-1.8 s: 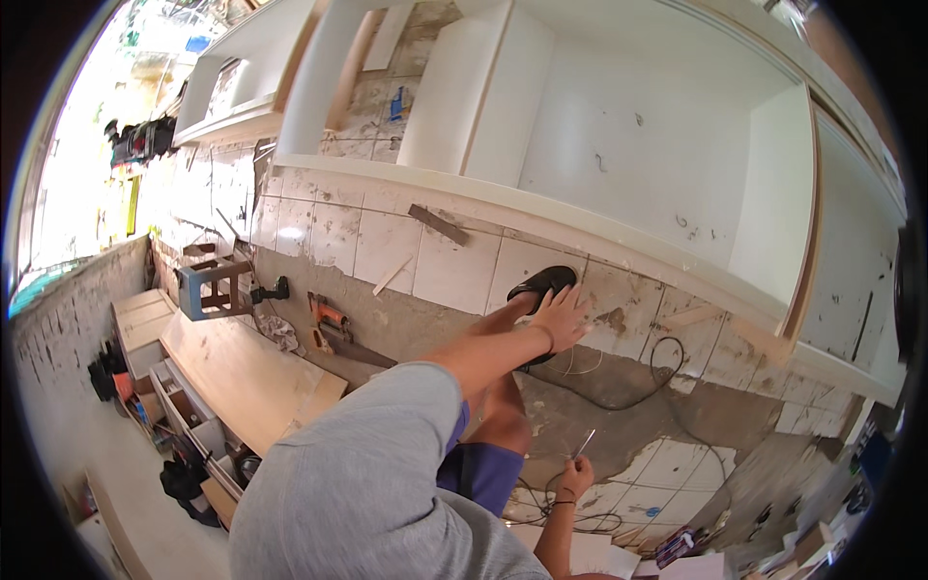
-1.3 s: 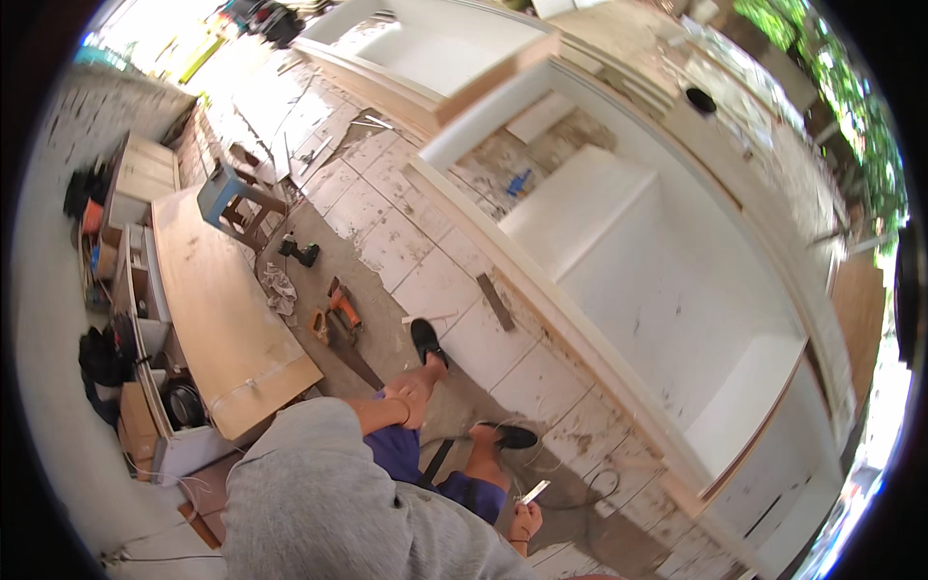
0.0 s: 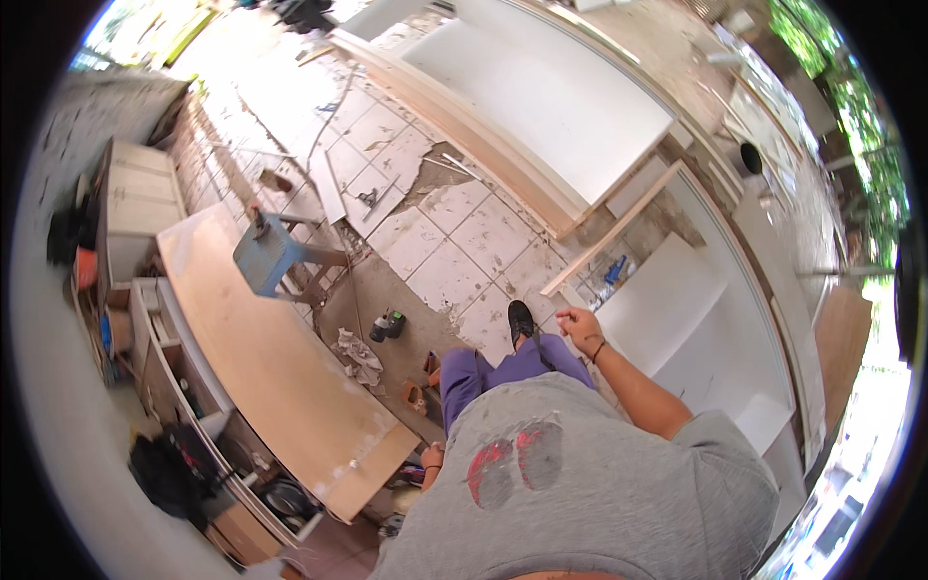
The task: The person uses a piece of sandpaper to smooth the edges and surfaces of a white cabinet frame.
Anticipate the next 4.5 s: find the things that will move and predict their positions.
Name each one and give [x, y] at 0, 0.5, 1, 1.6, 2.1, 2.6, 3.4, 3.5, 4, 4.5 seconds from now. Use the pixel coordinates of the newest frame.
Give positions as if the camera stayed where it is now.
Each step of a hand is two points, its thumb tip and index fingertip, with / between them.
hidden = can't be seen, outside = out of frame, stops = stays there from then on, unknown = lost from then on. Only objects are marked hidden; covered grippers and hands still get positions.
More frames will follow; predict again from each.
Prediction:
flat metal blade: hidden hidden hidden [395, 151] [477, 96] [487, 102] [518, 112] [517, 105] hidden hidden
small pale sanding block: hidden hidden hidden hidden [574, 211] [578, 191] [584, 160] [579, 146] [438, 68] [379, 50]
left hand: [441, 441]/[439, 441] [372, 308]/[383, 318] [381, 251]/[383, 260] [404, 158]/[406, 169] [483, 102]/[479, 108] [490, 107]/[487, 110] [511, 120]/[509, 121] [511, 115]/[510, 116] [379, 232]/[386, 239] [442, 263]/[449, 269]
right hand: [556, 318]/[553, 317] [552, 361]/[553, 362] [503, 384]/[501, 384] [581, 265]/[579, 268] [585, 207]/[584, 209] [578, 246]/[573, 249] [584, 165]/[588, 163] [580, 154]/[585, 151] [442, 73]/[446, 69] [378, 50]/[385, 48]

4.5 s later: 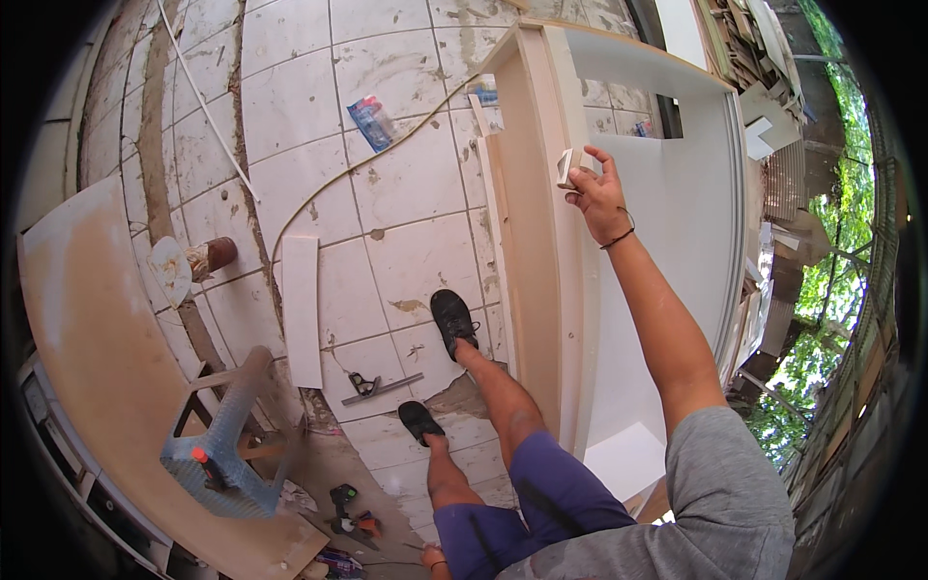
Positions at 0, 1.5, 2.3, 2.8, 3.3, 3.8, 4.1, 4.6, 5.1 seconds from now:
small pale sanding block: [571, 168] [577, 98] [582, 309] [576, 393] [570, 454] [566, 488] [564, 503] [559, 523] [559, 524]
left hand: [428, 540]/[433, 546] [429, 547]/[442, 550] [374, 529]/[385, 534] [397, 555]/[406, 557] [399, 569]/[405, 570] [390, 577]/[394, 578] stops
right hand: [573, 172]/[578, 152] [572, 107]/[573, 84] [574, 306]/[578, 286] [569, 394]/[574, 381] [564, 452]/[567, 445] [560, 486]/[562, 481] [558, 501]/[561, 496] [555, 521]/[556, 518] [555, 522]/[555, 517]

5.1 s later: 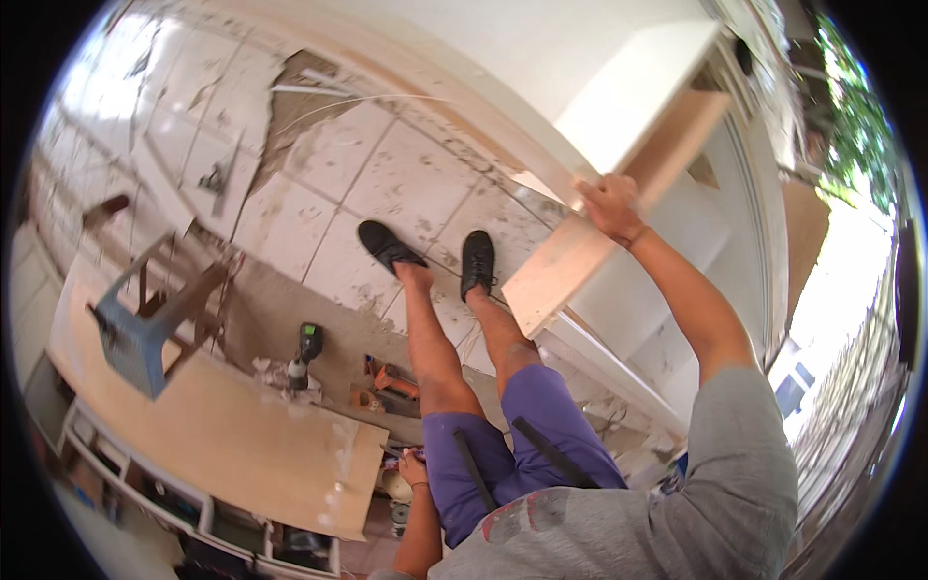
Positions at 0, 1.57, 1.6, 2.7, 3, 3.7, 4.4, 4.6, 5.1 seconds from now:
flat metal blade: hidden [390, 336] [377, 334] [320, 393] [331, 386] [289, 398] [96, 177] [67, 143] hidden
small pale sanding block: [580, 183] [443, 298] [432, 266] [427, 251] [371, 234] [112, 292] hidden hidden hidden
left hand: [403, 444]/[415, 448] [404, 333]/[419, 333] [396, 330]/[410, 329] [306, 390]/[322, 384] [317, 386]/[335, 377] [288, 388]/[305, 376] [98, 165]/[114, 157] [71, 133]/[83, 126] unknown
right hand: [591, 202]/[577, 185] [581, 206]/[600, 178] [591, 195]/[611, 164] [449, 276]/[453, 269] [410, 237]/[415, 231] [154, 288]/[148, 268] unknown

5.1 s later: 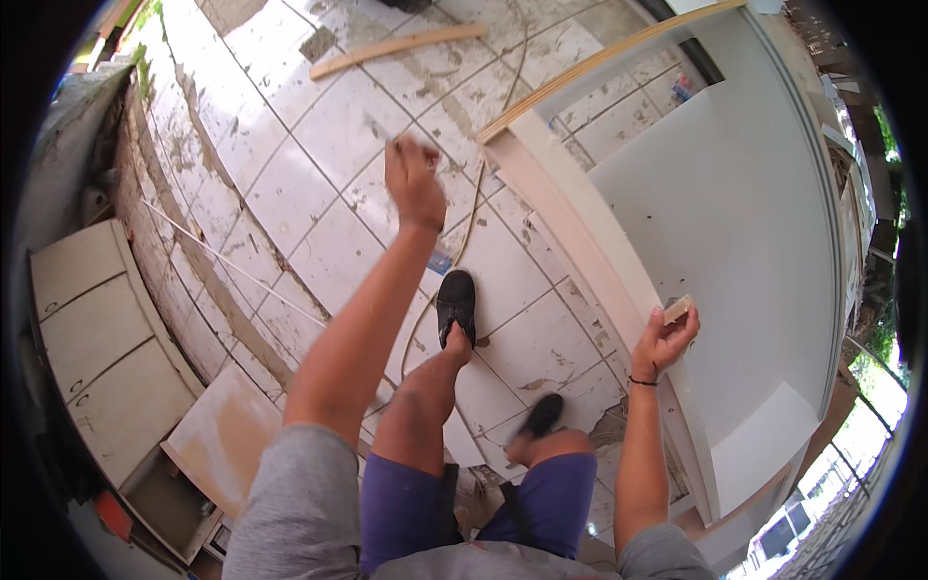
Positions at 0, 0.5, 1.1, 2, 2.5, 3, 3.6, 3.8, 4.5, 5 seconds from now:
flat metal blade: [380, 130] [435, 81] [461, 89] [463, 82] [465, 83] [467, 82] [469, 82] [464, 81] [462, 83] [475, 80]
small pale sanding block: [676, 310] [623, 328] [474, 264] [464, 139] [428, 201] [434, 193] [428, 198] [434, 187] [451, 190] [463, 170]
left hand: [405, 134]/[421, 148] [463, 70]/[463, 90] [492, 94]/[489, 110] [483, 96]/[493, 106] [480, 97]/[493, 107] [483, 96]/[494, 105] [485, 95]/[496, 106] [483, 95]/[492, 107] [477, 93]/[489, 103] [495, 94]/[503, 102]
right hand: [654, 309]/[687, 301] [657, 298]/[682, 288] [586, 215]/[589, 194] [523, 104]/[522, 86] [559, 161]/[559, 133] [540, 146]/[537, 123] [546, 154]/[545, 131] [536, 141]/[534, 120] [540, 140]/[539, 118] [532, 128]/[533, 107]

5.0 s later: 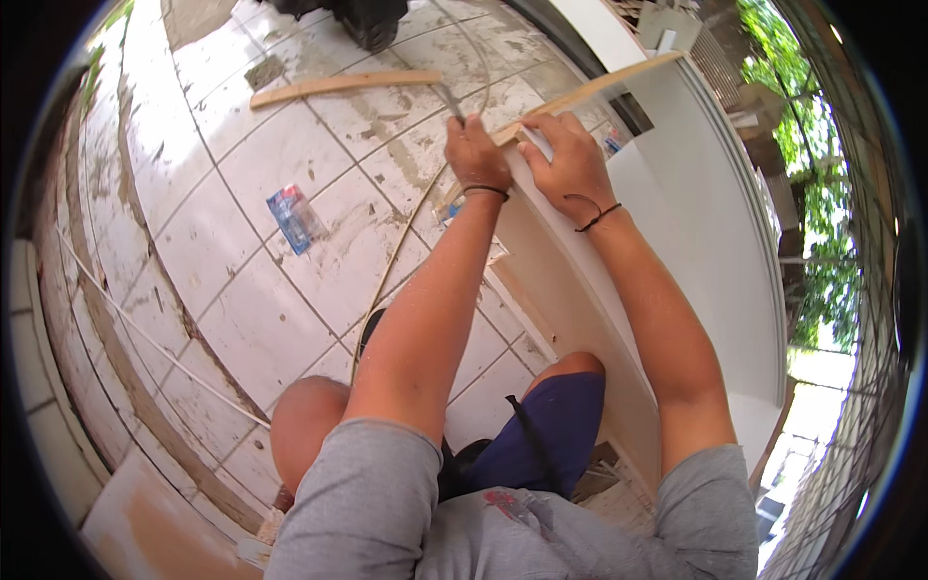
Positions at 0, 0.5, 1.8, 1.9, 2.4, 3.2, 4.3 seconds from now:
flat metal blade: [451, 103] [588, 43] [635, 330] [632, 355] [681, 400] [688, 375] [672, 300]
small pale sanding block: [534, 142] [723, 496] hidden hidden hidden hidden hidden
left hand: [473, 118]/[476, 130] [599, 78]/[588, 92] [637, 319]/[618, 315] [625, 371]/[608, 364] [540, 455]/[530, 423] [488, 153]/[508, 150] [477, 145]/[480, 140]
right hand: [529, 144]/[531, 123] [722, 494]/[731, 494] [687, 468]/[702, 464] [673, 447]/[687, 434] [682, 396]/[669, 389] [688, 368]/[684, 360] [655, 290]/[662, 286]

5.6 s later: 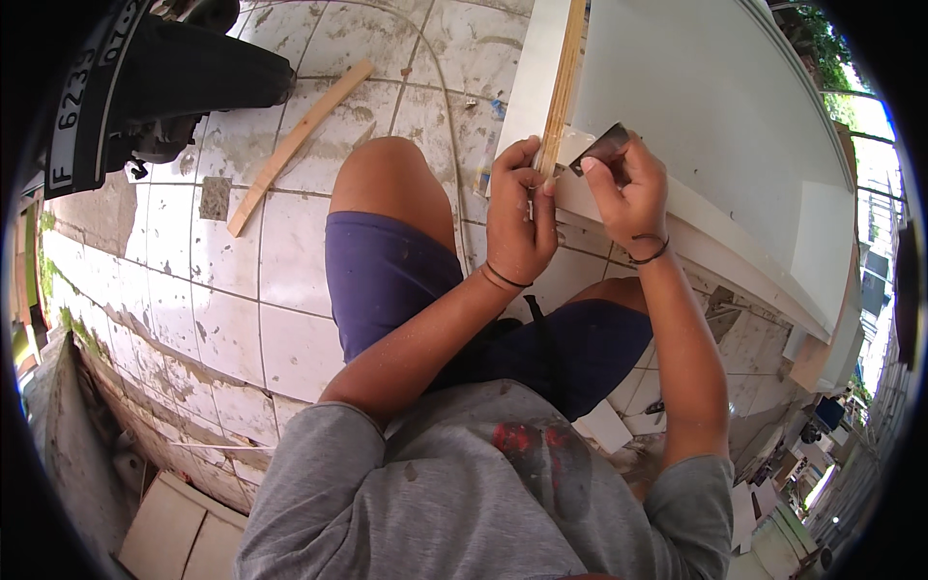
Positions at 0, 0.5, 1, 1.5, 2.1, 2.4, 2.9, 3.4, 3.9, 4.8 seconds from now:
flat metal blade: [600, 148] [626, 110] [692, 263] [708, 233] [598, 130] [700, 200] [699, 205] [665, 181] [652, 163] [547, 110]
left hand: [548, 183]/[543, 179] [514, 10]/outside [628, 39]/[623, 15] [615, 65]/[594, 44] [614, 57]/[586, 34] [622, 57]/[591, 32] stops
right hand: [587, 160]/[595, 164] [613, 117]/[614, 112] [681, 264]/[671, 241] [694, 243]/[706, 241] [585, 171]/[594, 157] [672, 221]/[674, 218] [662, 214]/[666, 215] [630, 197]/[641, 190] [618, 189]/[636, 174] [549, 158]/[560, 154]

